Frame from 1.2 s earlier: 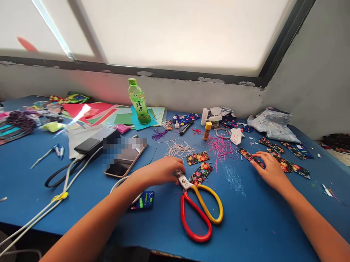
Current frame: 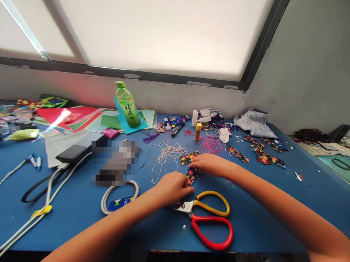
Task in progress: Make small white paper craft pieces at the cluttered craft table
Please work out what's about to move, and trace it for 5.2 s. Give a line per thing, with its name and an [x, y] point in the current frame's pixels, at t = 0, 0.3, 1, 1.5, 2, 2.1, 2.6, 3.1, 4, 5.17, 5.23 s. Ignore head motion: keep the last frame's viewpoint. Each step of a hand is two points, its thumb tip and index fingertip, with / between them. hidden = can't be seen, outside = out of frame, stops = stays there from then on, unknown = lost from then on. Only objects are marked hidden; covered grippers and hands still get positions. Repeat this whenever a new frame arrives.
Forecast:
black floral card: [192, 175] [192, 166] [240, 154] [249, 151] hidden hidden hidden hidden hidden hidden hidden
black floral card: [189, 158] [189, 158] [189, 158] [189, 158] [185, 158] [185, 157] [261, 135] hidden hidden hidden hidden
black floral card: [238, 155] [238, 155] [233, 150] [245, 149] hidden hidden hidden hidden hidden hidden hidden
pink string piece: hidden hidden [193, 178] [191, 176] [192, 178] [193, 178] [190, 178] [195, 179] [201, 158] hidden hidden
left hand: [192, 188]/[183, 194] [184, 188]/[183, 194] [186, 183]/[190, 181] [187, 179]/[188, 181] [187, 180]/[188, 182] [187, 179]/[188, 181] [189, 173]/[191, 175] [190, 179]/[190, 179] [188, 169]/[191, 169] [155, 135]/[153, 132] [155, 135]/[152, 133]
right hand: [194, 171]/[189, 168] [200, 165]/[198, 159] [238, 154]/[238, 150] [245, 152]/[247, 147] [187, 160]/[185, 153] [187, 161]/[186, 153] [254, 141]/[257, 135] [223, 157]/[222, 153] [214, 146]/[216, 152] [223, 168]/[227, 173] [223, 168]/[227, 174]

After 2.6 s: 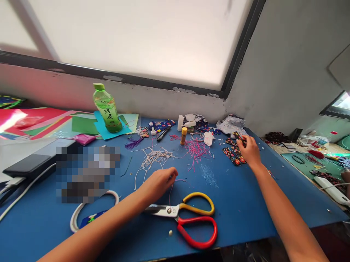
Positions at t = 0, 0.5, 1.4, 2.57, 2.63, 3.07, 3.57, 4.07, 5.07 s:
clear round plastic disc: hidden hidden hidden hidden hidden hidden hidden [179, 148] [192, 186]
pink string piece: [177, 181] [182, 182] [187, 161] hidden hidden hidden hidden hidden hidden
left hand: [175, 177]/[178, 178] [177, 182]/[177, 183] [175, 172]/[178, 172] [140, 140]/[137, 137] [139, 140]/[136, 138] [140, 135]/[135, 133] [147, 130]/[143, 128] [169, 148]/[167, 148] [197, 188]/[195, 189]
right hand: [233, 143]/[236, 138] [208, 159]/[207, 155] [199, 149]/[201, 155] [208, 169]/[212, 173] [208, 169]/[212, 174] [205, 170]/[209, 175] [208, 167]/[212, 173] [206, 174]/[204, 172] [203, 192]/[201, 190]

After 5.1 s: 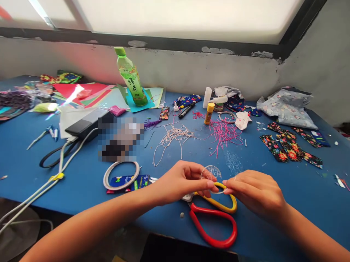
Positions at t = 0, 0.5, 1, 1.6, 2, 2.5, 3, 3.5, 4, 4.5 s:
yellow glue stick: [209, 115] [209, 115] [209, 115] [209, 115] [208, 110] [220, 188] [212, 198] [219, 194] [228, 189] [238, 182]
yellow glue stick cap: [211, 107] [211, 107] [211, 107] [211, 107] [211, 101] [206, 182] [201, 184] [192, 161] [206, 172] [206, 172]
clear round plastic disc: [212, 179] [211, 179] [221, 169] [196, 138] hidden hidden hidden hidden [196, 152] [200, 161]
left hand: [218, 186]/[216, 185] [217, 179]/[214, 184] [224, 206]/[226, 180] [199, 144]/[202, 152] [181, 127]/[188, 138] [211, 170]/[204, 174] [214, 181]/[194, 191] [201, 163]/[191, 161] [195, 150]/[190, 162] [199, 155]/[194, 170]
right hand: [227, 189]/[224, 186] [226, 193]/[222, 189] [228, 186]/[225, 184] [220, 134]/[221, 137] [203, 112]/[205, 108] [209, 192]/[214, 192] [216, 207]/[215, 187] unknown

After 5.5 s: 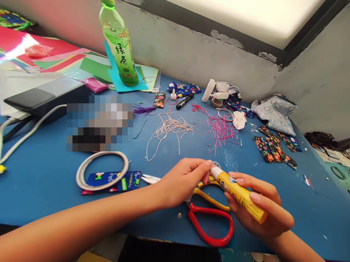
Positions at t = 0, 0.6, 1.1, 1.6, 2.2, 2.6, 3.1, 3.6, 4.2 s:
yellow glue stick: [238, 194] [236, 195] [254, 202] [264, 179] [246, 166] [247, 167] [288, 235] [288, 235] [268, 200]
clear round plastic disc: [214, 168] [214, 169] [215, 173] [214, 170] [209, 158] [204, 159] [217, 167] [216, 172] [218, 183]
left hand: [214, 162]/[203, 183] [213, 160]/[203, 183] [212, 159]/[204, 181] [212, 157]/[199, 177] [209, 176]/[195, 172] [203, 159]/[192, 163] [210, 161]/[205, 176] [208, 162]/[204, 177] [219, 181]/[205, 188]
right hand: [230, 191]/[240, 202] [231, 191]/[234, 202] [239, 198]/[269, 211] [259, 179]/[282, 164] [255, 159]/[246, 152] [255, 163]/[247, 153] outside/[289, 210] unknown

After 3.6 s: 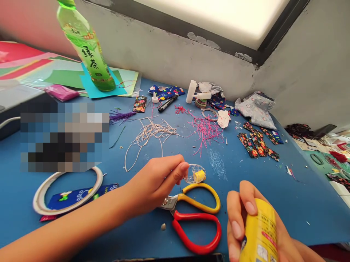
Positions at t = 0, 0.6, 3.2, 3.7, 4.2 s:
yellow glue stick: [259, 234] [240, 199] hidden hidden hidden
clear round plastic disc: [194, 174] [197, 186] [199, 190] [202, 183] [197, 178]
left hand: [185, 165]/[183, 181] [195, 184]/[185, 192] [198, 181]/[184, 198] [196, 176]/[183, 196] [190, 164]/[179, 184]

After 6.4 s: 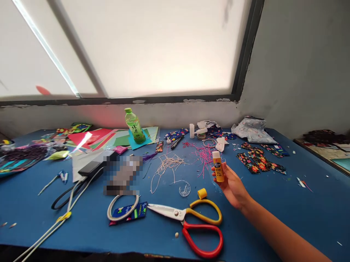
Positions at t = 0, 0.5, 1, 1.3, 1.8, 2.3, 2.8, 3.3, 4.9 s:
yellow glue stick: [218, 167] [218, 172] [210, 175] [209, 176] [208, 186] [203, 179] [180, 136] [178, 139] [182, 133]
yellow glue stick cap: [202, 194] [203, 194] [194, 169] [197, 170] [197, 181] [199, 176] [180, 130] [177, 134] [181, 127]
right hand: [222, 163]/[216, 165] [220, 164]/[215, 170] [211, 172]/[208, 179] [209, 173]/[207, 179] [201, 188]/[202, 184] [202, 187]/[200, 180] [209, 180]/[207, 167] [208, 184]/[206, 168] [207, 180]/[205, 169]

